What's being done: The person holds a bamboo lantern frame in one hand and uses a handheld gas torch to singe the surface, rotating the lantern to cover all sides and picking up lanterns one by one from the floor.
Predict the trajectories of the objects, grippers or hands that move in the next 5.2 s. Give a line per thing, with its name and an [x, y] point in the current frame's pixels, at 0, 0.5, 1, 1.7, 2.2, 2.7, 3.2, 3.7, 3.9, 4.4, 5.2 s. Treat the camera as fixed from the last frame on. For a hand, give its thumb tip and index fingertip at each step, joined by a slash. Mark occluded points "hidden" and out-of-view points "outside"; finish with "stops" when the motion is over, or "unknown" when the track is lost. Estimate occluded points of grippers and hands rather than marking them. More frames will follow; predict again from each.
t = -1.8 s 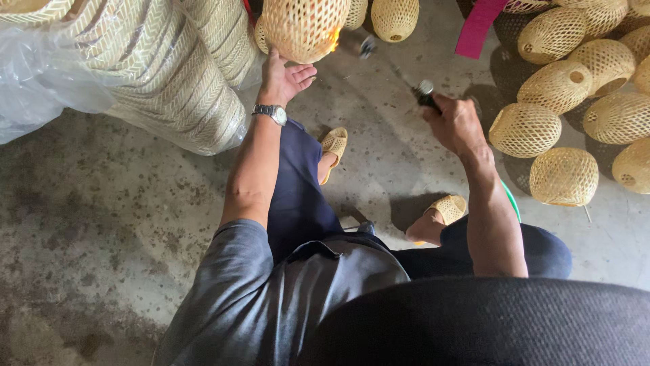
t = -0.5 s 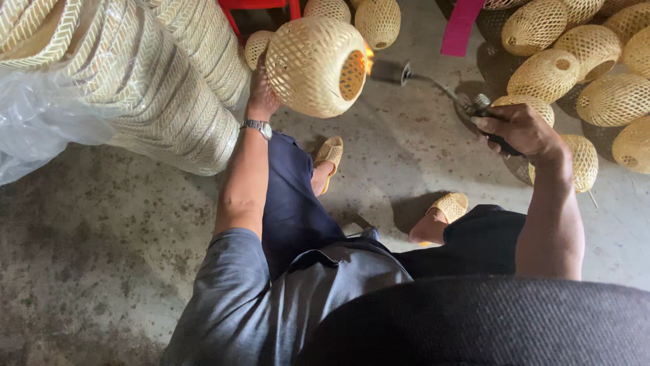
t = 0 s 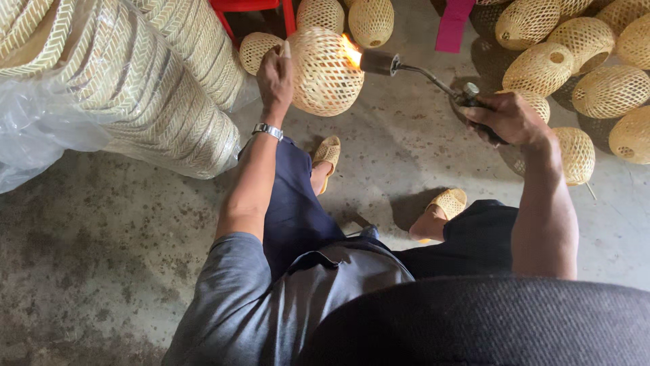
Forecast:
handheld gas torch: [437, 81] [406, 88] [395, 89] [426, 75] [434, 69] [426, 79] [421, 95] [509, 60] [557, 60] outside outside
woven bamboo lantern: [322, 71] [306, 65] [306, 55] [312, 52] [314, 61] [314, 59] [313, 44] [362, 119] [424, 99] hidden hidden
left hand: [285, 58]/[281, 47] [274, 73]/[257, 48] [272, 64]/[281, 66] [264, 58]/[284, 60] [261, 60]/[281, 55] [267, 58]/[281, 58] [266, 56]/[290, 62] [336, 117]/[344, 123] [397, 101]/[403, 105] [458, 133]/[451, 134] [405, 158]/[399, 163]
right hand: [467, 111]/[467, 121] [436, 117]/[436, 109] [416, 126]/[421, 117] [450, 110]/[453, 105] [458, 105]/[460, 100] [456, 114]/[458, 112] [448, 126]/[450, 121] [508, 99]/[514, 107] [545, 103]/[548, 112] [638, 111]/[626, 116] [638, 125]/[625, 123]

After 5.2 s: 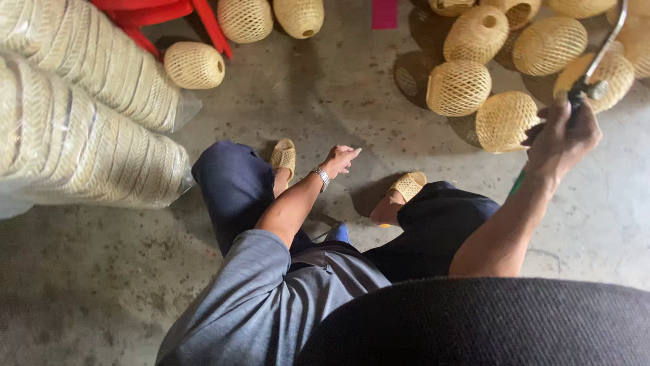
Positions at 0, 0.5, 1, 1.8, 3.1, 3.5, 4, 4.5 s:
handheld gas torch: [599, 59] [574, 77] [556, 52] [529, 18] [326, 84] [322, 78] [314, 86] [316, 86]
woven bamboo lantern: [299, 14] [299, 14] [299, 14] [285, 36] [206, 65] [192, 65] [184, 75] [187, 76]
left hand: [361, 148]/[357, 153] [312, 92]/[314, 98] [283, 26]/[303, 30] [276, 63]/[277, 66] [200, 75]/[207, 81] [186, 76]/[193, 87] [194, 81]/[198, 92] [201, 85]/[192, 91]
right hand: [564, 100]/[554, 98] [567, 75]/[557, 81] [547, 85]/[531, 105] [511, 68]/[507, 80] [360, 117]/[358, 113] [344, 109]/[355, 103] [344, 119]/[351, 115] [348, 120]/[350, 113]

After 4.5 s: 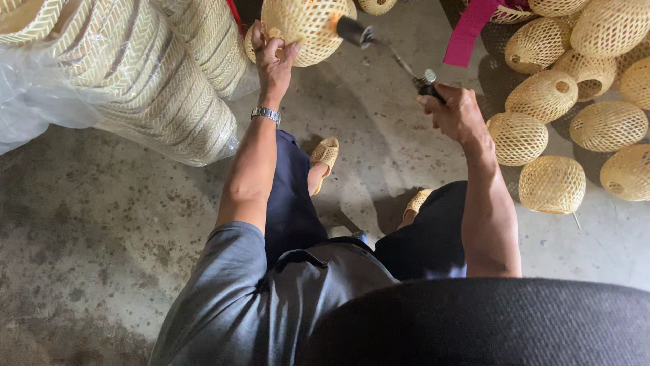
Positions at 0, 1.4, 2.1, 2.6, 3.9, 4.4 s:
handheld gas torch: [404, 64] [441, 75] [443, 69] [451, 74] [434, 66] [430, 81]
woven bamboo lantern: [303, 25] [306, 62] [311, 32] [319, 41] [324, 27] [316, 24]
left hand: [298, 44]/[288, 47] [258, 47]/[278, 43] [273, 45]/[299, 47] [277, 45]/[295, 41] [287, 38]/[297, 45] [272, 35]/[284, 33]
right hand: [421, 99]/[423, 96] [468, 109]/[465, 122] [461, 103]/[461, 121] [470, 108]/[469, 123] [449, 105]/[449, 96] [452, 117]/[451, 118]

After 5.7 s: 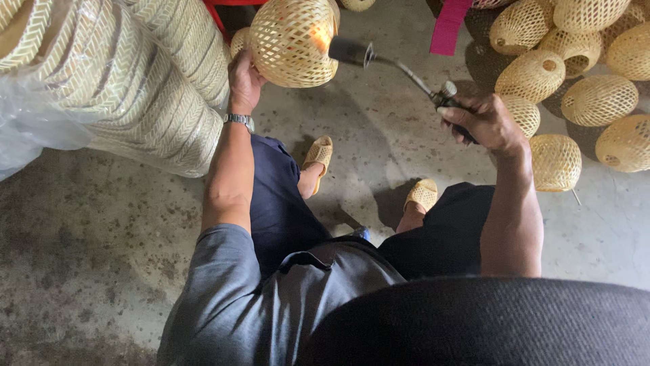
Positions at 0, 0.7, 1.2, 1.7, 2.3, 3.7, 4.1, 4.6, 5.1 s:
handheld gas torch: [416, 79] [427, 68] [482, 37] [487, 41] [455, 54] [423, 84] [421, 78] [407, 90] [424, 74]
woven bamboo lantern: [295, 42] [303, 58] [312, 35] [395, 91] [403, 110] [321, 50] [310, 42] [308, 42] [303, 39]
left hand: [245, 48]/[258, 42] [255, 51]/[266, 47] [274, 56]/[299, 48] [373, 107]/[401, 104] [384, 108]/[409, 108] [318, 69]/[313, 72] [305, 63]/[300, 65] [274, 64]/[288, 57] [266, 65]/[287, 59]
right hand: [444, 112]/[445, 121] [451, 102]/[453, 116] [469, 87]/[477, 98] [474, 70]/[473, 75] [459, 91]/[447, 84] [446, 120]/[447, 116] [438, 116]/[445, 111] [431, 124]/[445, 119] [448, 117]/[457, 119]

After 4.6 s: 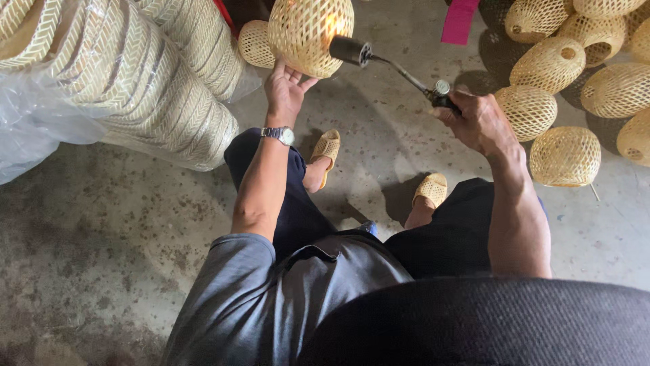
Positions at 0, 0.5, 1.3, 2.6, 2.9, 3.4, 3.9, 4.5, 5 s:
handheld gas torch: [410, 77] [428, 61] [440, 61] [457, 69] [451, 69] [442, 72] [427, 99] [453, 71] [459, 76]
woven bamboo lantern: [310, 33] [304, 30] [293, 33] [316, 75] [318, 62] [325, 55] [335, 48] [333, 49] [329, 52]
left hand: [276, 55]/[290, 48] [268, 57]/[289, 51] [258, 45]/[280, 30] [285, 38]/[291, 44] [292, 39]/[292, 45] [298, 55]/[294, 71] [303, 66]/[311, 63] [289, 54]/[301, 50] [280, 49]/[290, 41]
right hand: [435, 112]/[449, 107] [452, 105]/[462, 107] [466, 104]/[471, 117] [487, 100]/[497, 115] [482, 104]/[486, 110] [468, 108]/[472, 105] [453, 130]/[465, 119] [478, 110]/[486, 106] [483, 112]/[489, 113]

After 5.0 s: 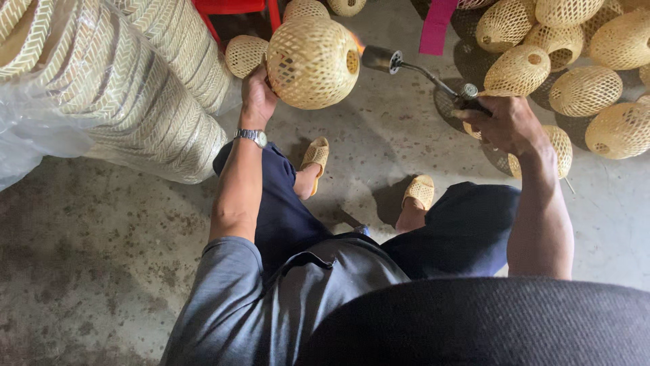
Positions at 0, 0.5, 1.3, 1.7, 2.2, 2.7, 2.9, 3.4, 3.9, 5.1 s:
handheld gas torch: [437, 81] [430, 94] [455, 74] [429, 92] [436, 95] [529, 66] [548, 68] [518, 69] [523, 76] hidden
woven bamboo lantern: [313, 62] [305, 44] [321, 71] [315, 48] [332, 102] [432, 107] [554, 63] [596, 79] hidden hidden
left hand: [265, 61]/[274, 54] [264, 68]/[279, 59] [272, 63]/[287, 59] [284, 75]/[296, 68] [319, 106]/[311, 117] [413, 115]/[407, 112] [479, 101]/[474, 78] [396, 167]/[382, 168] [352, 143]/[339, 149] [262, 78]/[250, 53]
right hand: [461, 114]/[467, 115] [456, 123]/[461, 127] [478, 105]/[484, 114] [452, 124]/[460, 133] [451, 123]/[461, 120] [517, 100]/[527, 106] [532, 102]/[539, 109] [508, 105]/[517, 114] [515, 119]/[522, 120] [511, 101]/[511, 109]

